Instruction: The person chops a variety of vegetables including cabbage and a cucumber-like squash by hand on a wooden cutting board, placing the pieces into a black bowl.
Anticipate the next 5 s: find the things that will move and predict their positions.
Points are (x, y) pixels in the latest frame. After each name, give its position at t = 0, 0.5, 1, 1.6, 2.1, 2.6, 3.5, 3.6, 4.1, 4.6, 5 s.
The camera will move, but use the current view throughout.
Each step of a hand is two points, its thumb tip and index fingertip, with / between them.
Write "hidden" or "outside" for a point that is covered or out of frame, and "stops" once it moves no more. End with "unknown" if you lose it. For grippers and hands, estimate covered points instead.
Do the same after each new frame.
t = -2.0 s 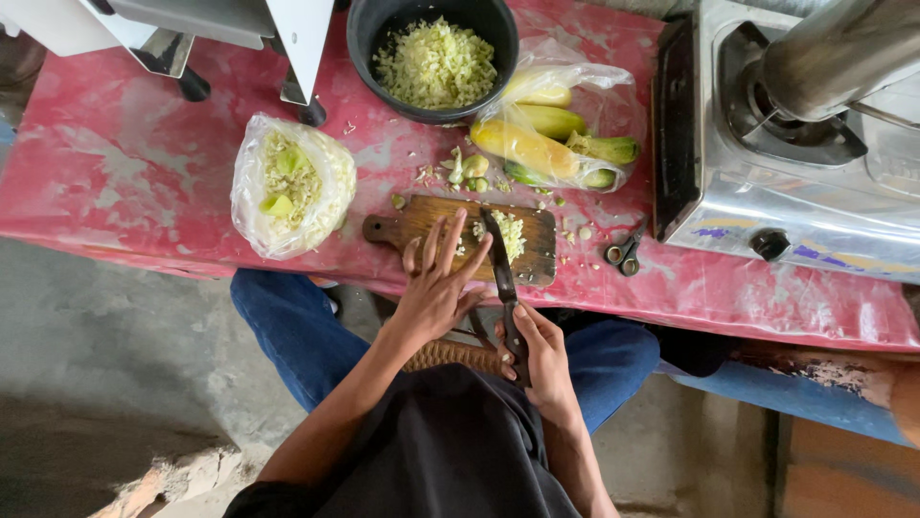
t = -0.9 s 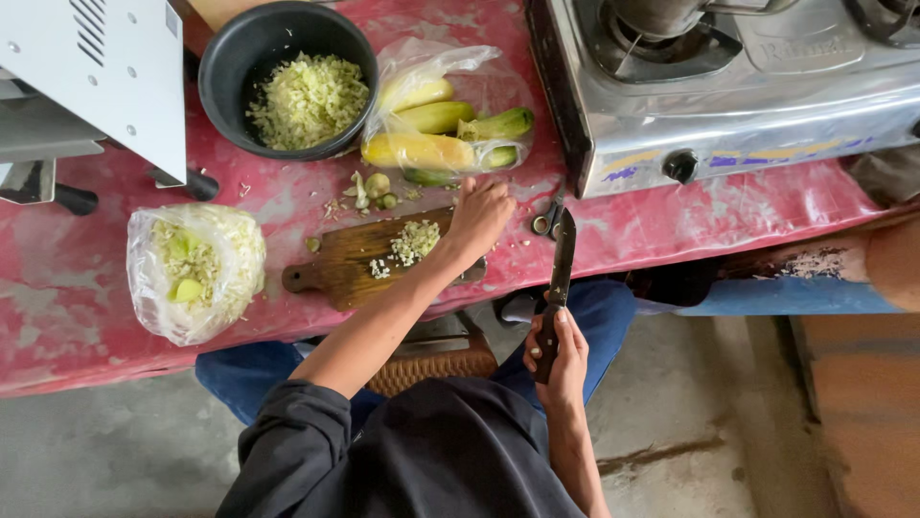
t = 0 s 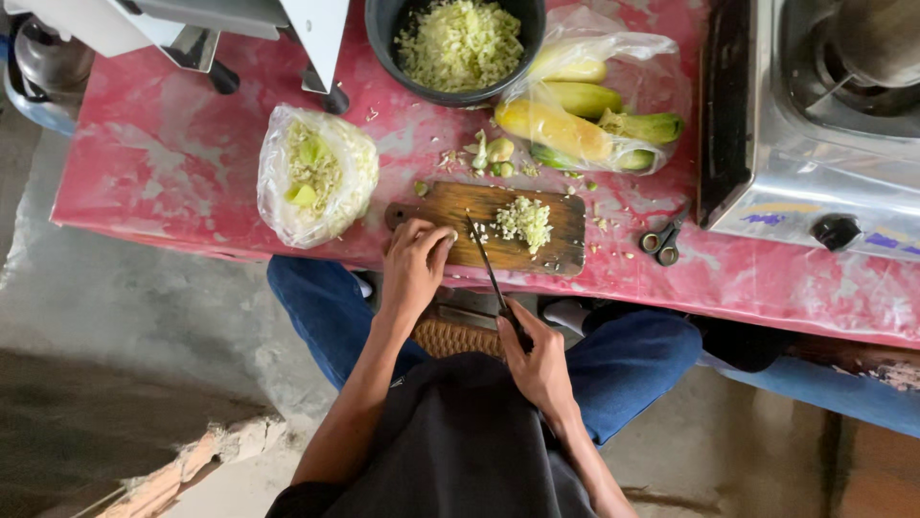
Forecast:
black-handled knife: (497, 292) (486, 293) (484, 283) (480, 284) (478, 281) (478, 283) (479, 276) (479, 280) (481, 271) (506, 282) (497, 285)
right hand: (501, 321)/(508, 296) (490, 323)/(499, 302) (485, 312)/(495, 289) (478, 305)/(487, 279) (477, 308)/(486, 281) (478, 310)/(486, 283) (478, 298)/(484, 273) (480, 304)/(487, 278) (481, 295)/(488, 270) (506, 307)/(519, 283) (503, 316)/(511, 294)

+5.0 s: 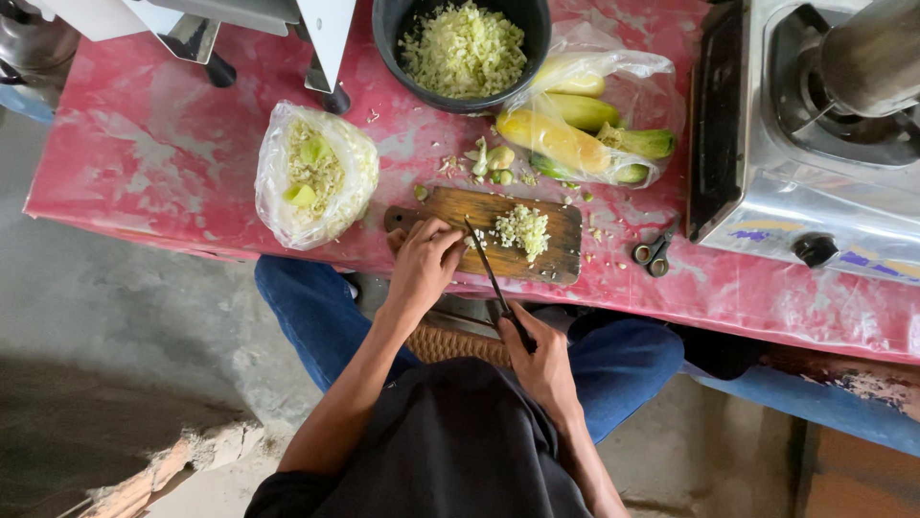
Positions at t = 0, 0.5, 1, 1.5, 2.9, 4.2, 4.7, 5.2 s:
black-handled knife: (497, 292) (494, 287) (490, 281) (482, 280) (550, 280) (496, 70) (484, 77) (481, 84)
wooden cutting board: (492, 235) (492, 235) (492, 235) (492, 235) (483, 209) outside outside outside
small pile of diced vegetable: (522, 229) (522, 229) (522, 229) (522, 229) (514, 200) hidden hidden hidden
left hand: (459, 250)/(462, 237) (461, 249)/(461, 245) (462, 255)/(462, 251) (454, 249)/(453, 243) (436, 254)/(459, 161) (410, 38)/outside (385, 20)/outside outside
right hand: (504, 322)/(510, 301) (495, 309)/(503, 284) (489, 301)/(497, 277) (481, 303)/(488, 277) (549, 311)/(548, 289) (494, 81)/(475, 83) (487, 83)/(478, 72) (487, 111)/(476, 87)

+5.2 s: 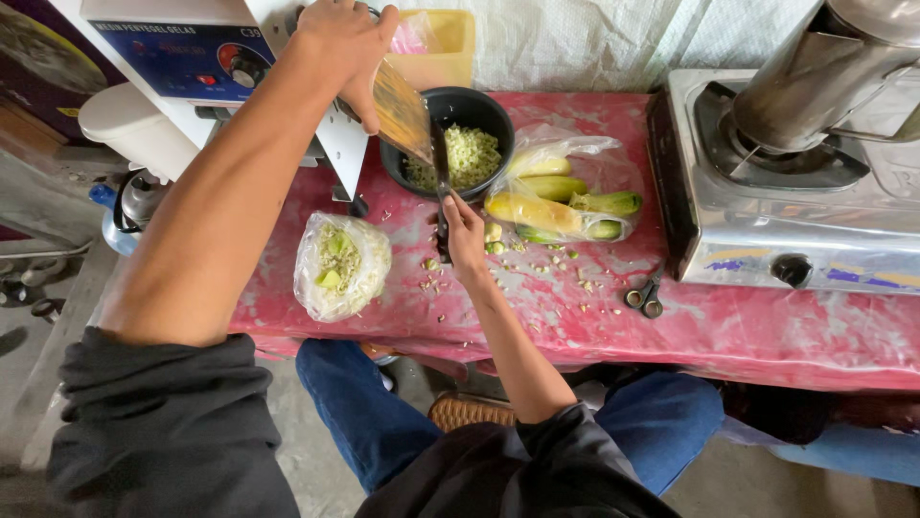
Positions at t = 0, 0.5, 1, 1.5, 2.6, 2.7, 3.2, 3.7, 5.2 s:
black-handled knife: (443, 184) (440, 140) (463, 139) (471, 162) (574, 306) (578, 319) (591, 321) (605, 331) (640, 361)
wooden cutting board: (391, 107) (407, 102) (409, 120) (398, 135) (458, 298) (469, 300) (487, 311) stops
pale yellow cucumber: (540, 163) (540, 163) (540, 163) (540, 163) (540, 163) (540, 163) (540, 163) (546, 164) (557, 152)
clear plastic bag of cucumbers: (566, 186) (566, 186) (566, 186) (566, 186) (566, 186) (566, 186) (566, 186) (565, 191) (585, 201)
left hand: (361, 135)/(374, 21) (376, 137)/(406, 18) (375, 147)/(407, 28) (359, 159)/(411, 57) (421, 337)/(417, 269) (432, 336)/(429, 268) (505, 267)/(506, 244) (552, 181)/(554, 158) (558, 171)/(566, 131)
right hand: (448, 201)/(441, 187) (452, 168)/(451, 139) (468, 163)/(461, 144) (476, 166)/(465, 161) (581, 324)/(571, 305) (582, 337)/(574, 315) (591, 340)/(587, 321) (606, 352)/(596, 332) (637, 386)/(633, 357)

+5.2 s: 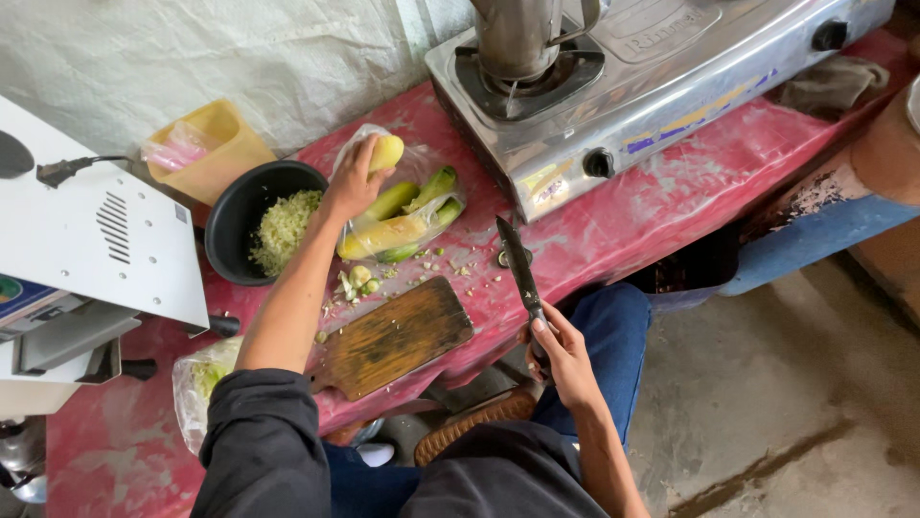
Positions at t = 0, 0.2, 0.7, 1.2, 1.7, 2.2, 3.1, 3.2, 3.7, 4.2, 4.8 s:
black-handled knife: (530, 299) (531, 297) (535, 297) (543, 298) (540, 295) (544, 294) (524, 295) (524, 297) (513, 296) stops
pale yellow cucumber: (382, 154) (382, 150) (378, 172) (401, 163) (386, 165) stops
yellow-green cucumber: (388, 203) (388, 203) (388, 203) (388, 203) hidden hidden (410, 184) (410, 179) (388, 156) (403, 158) (403, 180)
partly cut green cucumber: (433, 189) (433, 189) (433, 189) (433, 189) (456, 179) stops
left hand: (392, 170)/(376, 132) (371, 134)/(385, 127) (395, 166)/(387, 152) (417, 182)/(405, 141) (459, 205)/(439, 177) (451, 194)/(439, 173) (406, 197)/(400, 182) (407, 193)/(399, 176) (385, 150)/(390, 139) (425, 174)/(392, 138) (409, 236)/(409, 200)
right hand: (536, 324)/(526, 298) (537, 321)/(529, 295) (541, 322)/(531, 296) (550, 322)/(541, 296) (545, 321)/(535, 295) (548, 319)/(539, 291) (530, 319)/(519, 298) (531, 318)/(521, 296) (520, 319)/(508, 299) stops

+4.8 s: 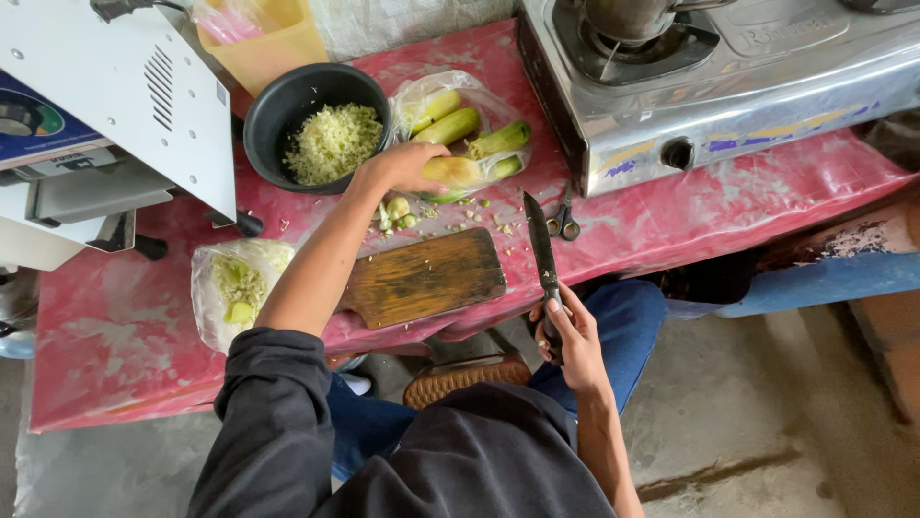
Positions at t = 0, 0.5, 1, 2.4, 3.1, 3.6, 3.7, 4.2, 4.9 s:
black-handled knife: (546, 278) (545, 281) (531, 285) (521, 281) (532, 288) (545, 292) (550, 295) (551, 303) (478, 316)
pale yellow cucumber: (434, 109) (434, 109) (434, 109) (434, 109) (435, 107) (439, 104) (437, 97) (440, 180) (416, 267)
left hand: (442, 193)/(448, 156) (440, 173)/(446, 147) (442, 205)/(441, 188) (467, 173)/(473, 169) (445, 120)/(434, 98) (451, 114)/(431, 101) (454, 108)/(428, 98) (446, 161)/(456, 154) (436, 272)/(422, 246)
right hand: (552, 302)/(541, 279) (548, 307)/(539, 281) (537, 308)/(523, 289) (527, 303)/(517, 283) (537, 312)/(528, 289) (548, 315)/(540, 292) (553, 321)/(545, 296) (555, 329)/(549, 299) (482, 348)/(490, 311)

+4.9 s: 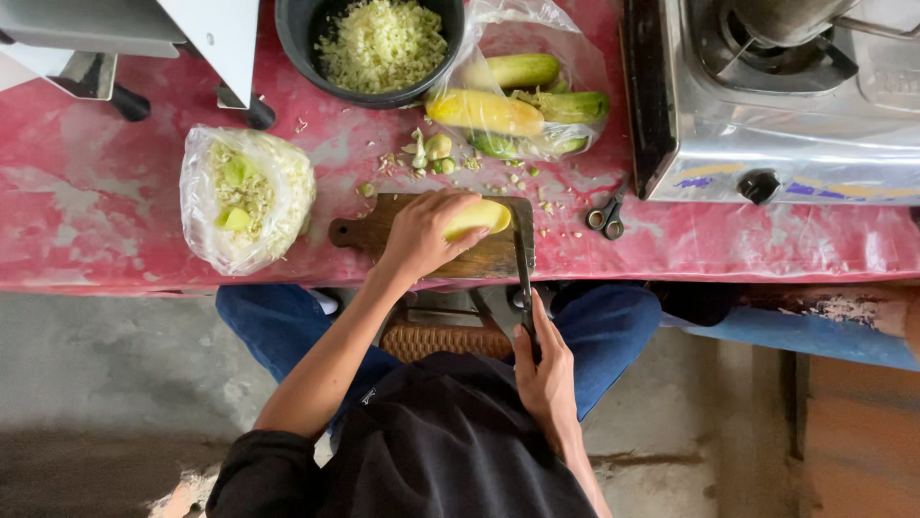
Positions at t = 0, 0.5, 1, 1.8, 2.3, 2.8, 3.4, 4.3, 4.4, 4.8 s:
black-handled knife: (525, 292) (512, 273) (504, 257) (510, 267) (502, 259) (523, 251) (530, 260) (492, 271) (494, 270) (488, 276)
pale yellow cucumber: (469, 220) (463, 218) (466, 221) (459, 220) (452, 225) (432, 231) (441, 212) (429, 239) (430, 233) (436, 221)
left hand: (485, 230)/(477, 198) (481, 229)/(473, 199) (479, 232)/(474, 202) (476, 231)/(467, 198) (467, 235)/(457, 201) (448, 242)/(431, 198) (433, 203)/(439, 179) (446, 256)/(429, 207) (445, 247)/(433, 205) (445, 236)/(443, 196)
right hand: (521, 325)/(538, 290) (507, 316)/(521, 280) (496, 293)/(514, 257) (505, 304)/(522, 272) (503, 298)/(511, 256) (515, 282)/(530, 249) (524, 300)/(533, 267) (492, 310)/(504, 277) (494, 312)/(505, 275) (487, 316)/(498, 279)

